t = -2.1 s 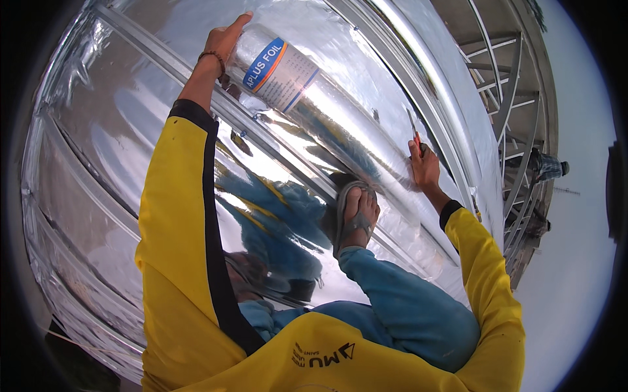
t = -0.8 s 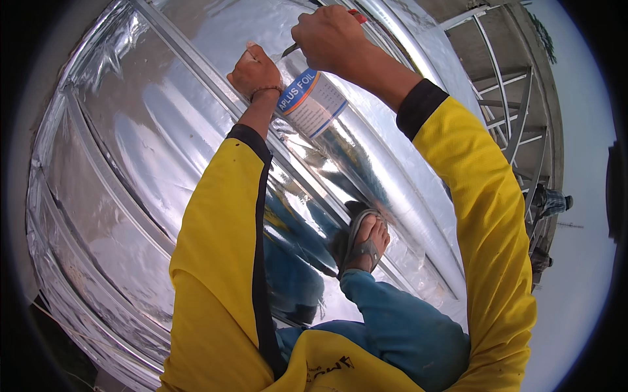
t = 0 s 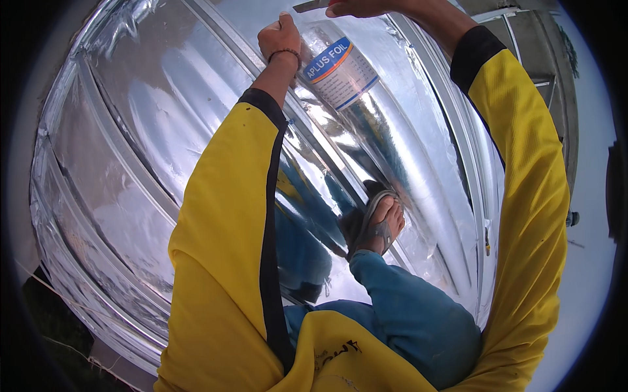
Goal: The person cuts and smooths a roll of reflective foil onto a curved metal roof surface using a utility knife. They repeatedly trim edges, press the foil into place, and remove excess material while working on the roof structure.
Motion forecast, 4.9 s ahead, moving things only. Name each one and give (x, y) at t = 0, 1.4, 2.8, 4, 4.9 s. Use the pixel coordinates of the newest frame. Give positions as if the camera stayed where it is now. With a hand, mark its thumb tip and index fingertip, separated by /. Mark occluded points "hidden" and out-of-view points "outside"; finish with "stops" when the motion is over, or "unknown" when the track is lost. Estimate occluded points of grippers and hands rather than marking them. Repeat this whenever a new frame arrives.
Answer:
red utility knife: (324, 4) (346, 11) (321, 30) (380, 27) (358, 38)
APLUS FOIL paper label: (339, 73) (339, 73) (339, 73) (343, 76) (350, 83)
left hand: (283, 13)/(295, 31) (287, 9)/(292, 30) (310, 47)/(302, 44) (337, 57)/(314, 47) (342, 66)/(345, 54)
right hand: (346, 16)/(348, 16) (324, 26)/(342, 20) (315, 42)/(303, 31) (364, 25)/(365, 29) (347, 42)/(354, 50)

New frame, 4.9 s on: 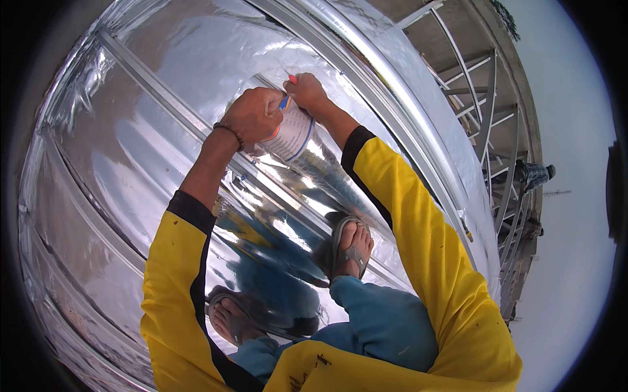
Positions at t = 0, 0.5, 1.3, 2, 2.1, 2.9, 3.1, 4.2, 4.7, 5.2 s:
red utility knife: (292, 78) (300, 87) (341, 132) (332, 168) (336, 171) (334, 186) (329, 182) (331, 178) (334, 175) (338, 184)
APLUS FOIL paper label: (289, 129) (287, 139) (264, 192) (263, 186) stops
left hand: (278, 115)/(280, 101) (305, 138)/(298, 128) (295, 201)/(292, 188) (290, 113)/(288, 107) (293, 109)/(290, 99) (320, 157)/(325, 144) (322, 151)/(325, 140) (321, 152)/(324, 141) (309, 148)/(329, 133) (321, 160)/(331, 134)
right hand: (283, 86)/(291, 91) (284, 93)/(288, 97) (321, 140)/(317, 127) (330, 173)/(326, 161) (333, 173)/(329, 162) (332, 184)/(314, 173) (330, 178)/(317, 164) (331, 177)/(321, 164) (332, 174)/(326, 164) (333, 186)/(326, 173)

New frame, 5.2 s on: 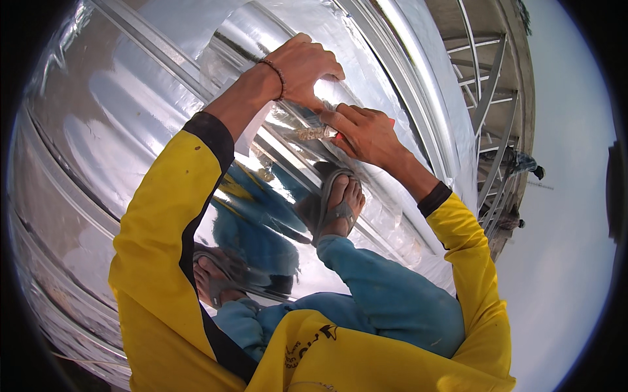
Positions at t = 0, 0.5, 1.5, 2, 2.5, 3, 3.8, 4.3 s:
red utility knife: (339, 133) (343, 154) (343, 175) (343, 186) (279, 170) (261, 150) (322, 186) (382, 151)
roll of reflective foil: (339, 120) (340, 121) (342, 122) (343, 124) (339, 125) (340, 126) (355, 130) (355, 130)
clear plastic wrap: hidden hidden hidden hidden hidden hidden (351, 115) (360, 102)
left hand: (320, 104)/(335, 78) (323, 105)/(332, 75) (327, 103)/(326, 81) (320, 103)/(319, 79) (320, 107)/(324, 93) (322, 103)/(323, 94) (356, 96)/(348, 85) (364, 84)/(352, 76)
right hand: (332, 135)/(326, 119) (346, 139)/(345, 128) (348, 141)/(346, 124) (329, 160)/(329, 170) (291, 133)/(266, 144) (293, 115)/(273, 120) (344, 152)/(328, 164) (365, 120)/(374, 117)

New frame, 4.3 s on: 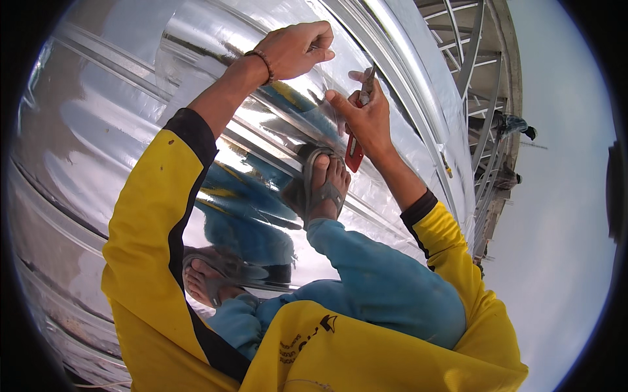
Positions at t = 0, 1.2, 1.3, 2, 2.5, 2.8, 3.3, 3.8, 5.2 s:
red utility knife: (360, 122) (388, 93) (388, 92) (391, 133) (363, 99) (363, 94) (371, 105) (394, 76) (435, 122)
roll of reflective foil: (314, 100) (314, 100) (314, 100) (314, 100) (314, 100) (314, 100) (326, 109) (331, 113) (327, 115)
clear plastic wrap: (329, 73) (360, 58) (361, 57) (360, 75) (360, 68) (343, 89) hidden hidden hidden
left hand: (330, 54)/(316, 48) (333, 80)/(346, 56) (334, 80)/(344, 58) (344, 81)/(337, 71) (335, 71)/(340, 55) (307, 64)/(350, 37) (299, 107)/(345, 64) (306, 110)/(336, 64) (309, 111)/(333, 74)
right hand: (336, 92)/(347, 88) (367, 53)/(370, 63) (367, 53)/(369, 62) (376, 95)/(376, 101) (342, 110)/(344, 101) (346, 107)/(346, 102) (366, 112)/(366, 110) (356, 95)/(351, 89) (394, 152)/(405, 137)

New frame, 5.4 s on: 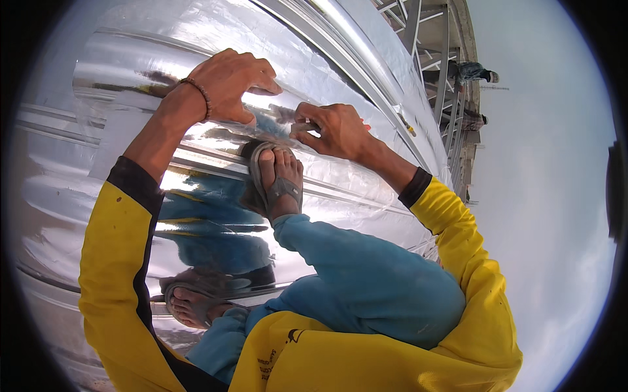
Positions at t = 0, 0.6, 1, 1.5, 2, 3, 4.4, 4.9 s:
red utility knife: (329, 127) (316, 125) (316, 126) (323, 114) (309, 113) (323, 86) (331, 119) (329, 125)
roll of reflective foil: (270, 113) (272, 111) (274, 111) (268, 104) (269, 106) (275, 104) (276, 113) (283, 116)
clear plastic wrap: hidden hidden hidden (283, 90) (283, 84) (295, 105) (294, 144) (273, 160)
left hand: (245, 111)/(272, 88) (247, 110)/(254, 101) (265, 105)/(266, 102) (287, 74)/(279, 73) (287, 68)/(279, 65) (293, 107)/(287, 97) (293, 162)/(292, 157) (288, 123)/(301, 111)
right hand: (296, 136)/(302, 120) (278, 134)/(283, 112) (284, 135)/(281, 115) (296, 126)/(284, 110) (299, 117)/(282, 99) (304, 86)/(306, 81) (313, 124)/(321, 115) (310, 132)/(318, 124)

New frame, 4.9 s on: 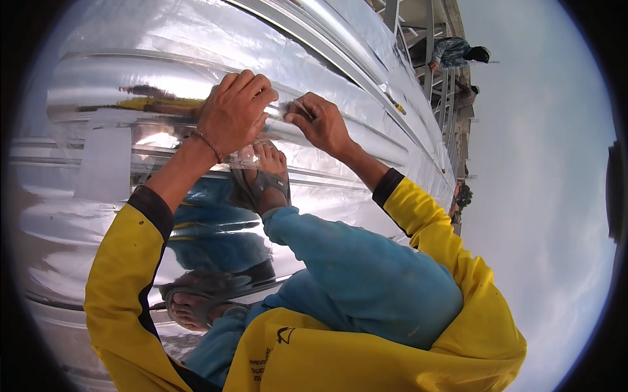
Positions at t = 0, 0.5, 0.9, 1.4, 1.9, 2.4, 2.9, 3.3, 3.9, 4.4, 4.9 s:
red utility knife: (305, 111) (318, 114) (317, 162) (320, 155) (341, 120) (352, 87) (342, 146) (322, 165) (331, 175) (331, 169) (324, 172)
roll of reflective foil: (255, 108) (257, 106) (253, 108) (253, 105) (255, 105) (260, 106) (262, 106) (260, 104) (264, 105) (266, 104) (267, 100)
clear plastic wrap: (245, 155) (239, 166) (239, 166) (239, 166) (239, 166) (239, 166) (308, 135) (298, 150) hidden hidden hidden
left hand: (260, 114)/(272, 100) (266, 112)/(273, 89) (285, 115)/(288, 108) (297, 99)/(298, 101) (306, 90)/(302, 85) (300, 122)/(309, 107) (302, 126)/(320, 118) (301, 121)/(316, 113) (308, 131)/(314, 124) (296, 128)/(312, 103) (304, 129)/(308, 94)
right hand: (285, 121)/(294, 111) (303, 111)/(307, 106) (299, 140)/(298, 139) (298, 139)/(308, 136) (319, 99)/(323, 104) (327, 69)/(334, 70) (315, 142)/(332, 128) (303, 156)/(308, 155) (321, 148)/(318, 152) (317, 146)/(314, 141) (314, 155)/(309, 161)

